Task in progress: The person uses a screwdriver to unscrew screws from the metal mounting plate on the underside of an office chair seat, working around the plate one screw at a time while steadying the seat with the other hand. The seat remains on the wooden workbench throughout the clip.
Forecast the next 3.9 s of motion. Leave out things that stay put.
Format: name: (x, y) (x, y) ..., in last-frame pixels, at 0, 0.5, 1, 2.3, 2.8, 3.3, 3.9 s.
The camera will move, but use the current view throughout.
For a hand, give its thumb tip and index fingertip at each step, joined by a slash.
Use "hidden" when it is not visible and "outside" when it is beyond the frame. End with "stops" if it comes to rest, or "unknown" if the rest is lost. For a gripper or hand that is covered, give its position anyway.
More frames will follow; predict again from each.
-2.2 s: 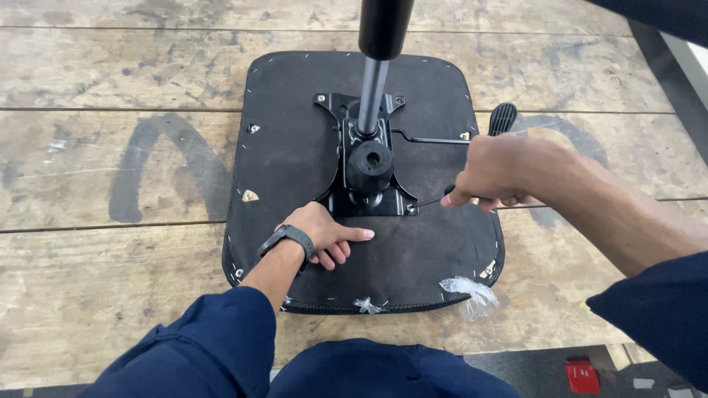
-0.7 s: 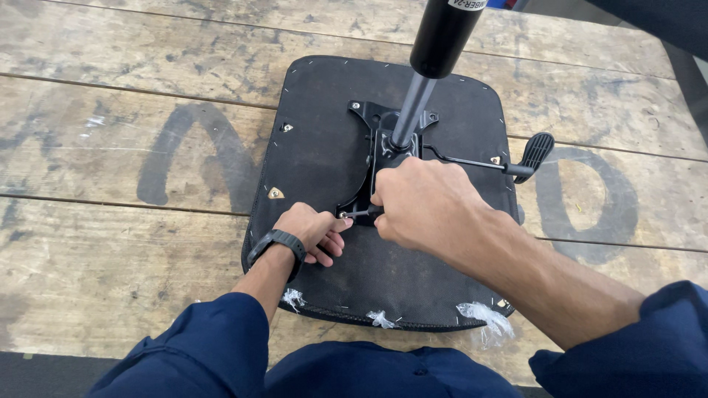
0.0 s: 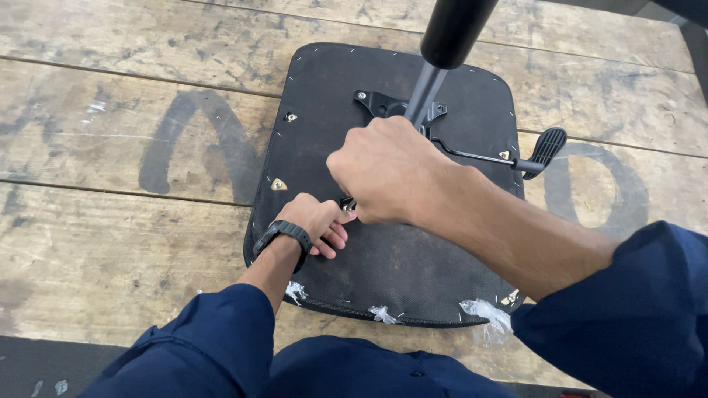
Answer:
black-handled screwdriver: (351, 202) (361, 198) (368, 196) (364, 194) (388, 214) (499, 239) (584, 300)
left hand: (351, 215)/(341, 236) (351, 219)/(342, 240) (352, 215)/(342, 237) (351, 218)/(342, 239) (354, 213)/(343, 237) (359, 220)/(340, 243) (396, 270)/(364, 279)
right hand: (375, 198)/(379, 190) (379, 186)/(384, 195) (390, 199)/(382, 185) (373, 182)/(377, 186) (388, 225)/(391, 204) (508, 241)/(511, 238) (605, 302)/(596, 295)

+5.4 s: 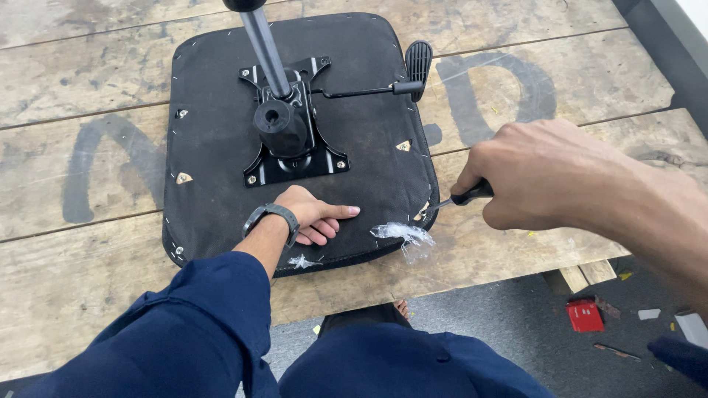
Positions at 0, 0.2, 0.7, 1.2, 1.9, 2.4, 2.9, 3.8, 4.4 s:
right hand: (523, 198)/(478, 193) (522, 192)/(473, 189) (477, 198)/(460, 184) (494, 205)/(466, 166) (480, 203)/(472, 171) (465, 168)/(484, 157) (477, 171)/(509, 176) (479, 176)/(492, 160) (480, 182)/(493, 163)

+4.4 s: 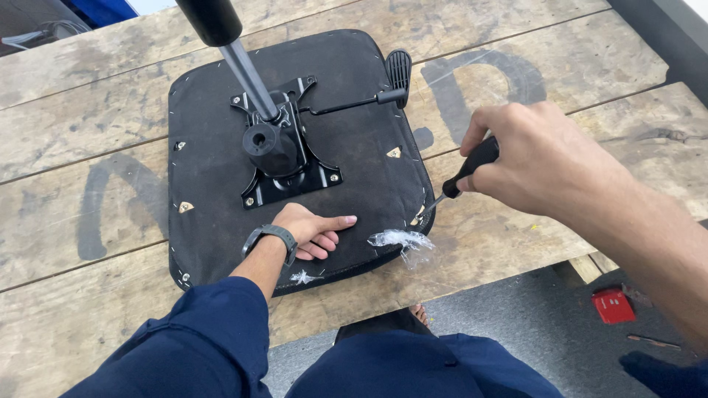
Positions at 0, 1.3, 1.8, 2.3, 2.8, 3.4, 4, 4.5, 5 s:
black-handled screwdriver: (455, 186) (462, 192) (455, 197) (467, 207) (468, 201) (448, 188) (437, 189) (475, 196) (443, 122)
right hand: (470, 180)/(482, 159) (468, 181)/(496, 150) (472, 200)/(481, 178) (495, 209)/(498, 213) (479, 206)/(495, 199) (510, 166)/(476, 182) (457, 181)/(428, 164) (470, 171)/(505, 184) (452, 122)/(465, 78)

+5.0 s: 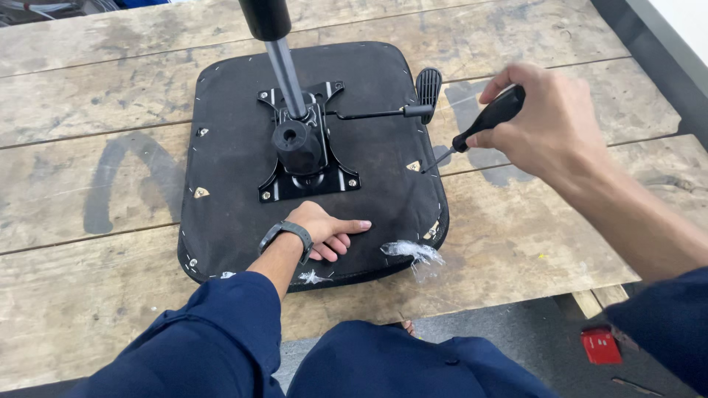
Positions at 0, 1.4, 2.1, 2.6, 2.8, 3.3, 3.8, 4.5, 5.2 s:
black-handled screwdriver: (465, 140) (458, 135) (460, 135) (459, 135) (461, 136) (446, 126) stops
right hand: (474, 141)/(491, 100) (464, 118)/(488, 96) (466, 118)/(491, 95) (465, 119)/(491, 95) (468, 121)/(493, 96) (466, 77)/(470, 63) (457, 61)/(466, 74) (452, 68)/(466, 69) (452, 104)/(461, 86)

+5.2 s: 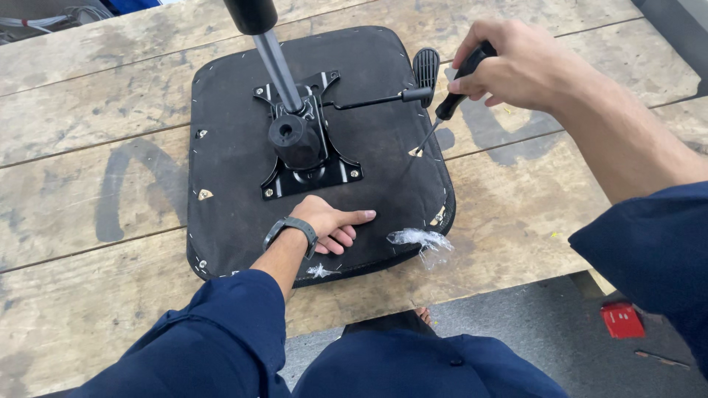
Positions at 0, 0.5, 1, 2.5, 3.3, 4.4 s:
black-handled screwdriver: (447, 107) (442, 105) (442, 105) (469, 122) (455, 118) (454, 118)
right hand: (457, 84)/(466, 64) (450, 82)/(461, 66) (439, 75)/(469, 64) (486, 123)/(496, 92) (470, 102)/(475, 97) (479, 111)/(476, 95)

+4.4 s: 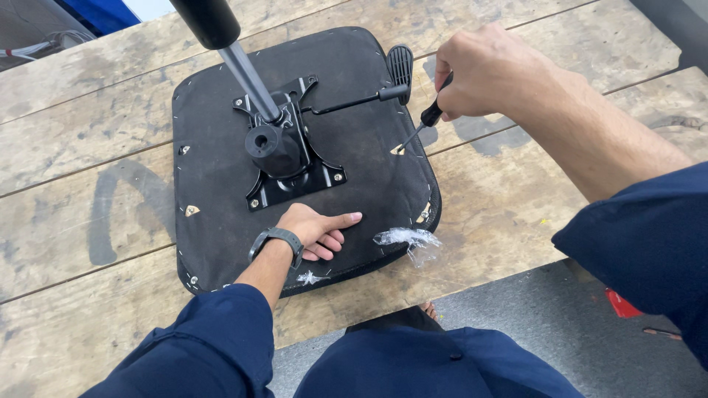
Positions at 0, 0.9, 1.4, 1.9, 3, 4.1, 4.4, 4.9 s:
black-handled screwdriver: (433, 114) (428, 125) (422, 121) (414, 130) (436, 146) (428, 143) (431, 134) (428, 131)
right hand: (456, 105)/(452, 89) (439, 109)/(465, 118) (435, 132)/(460, 120) (434, 121)/(442, 120) (437, 120)/(457, 153) (440, 119)/(453, 114) (453, 101)/(437, 114) (439, 67)/(431, 107)

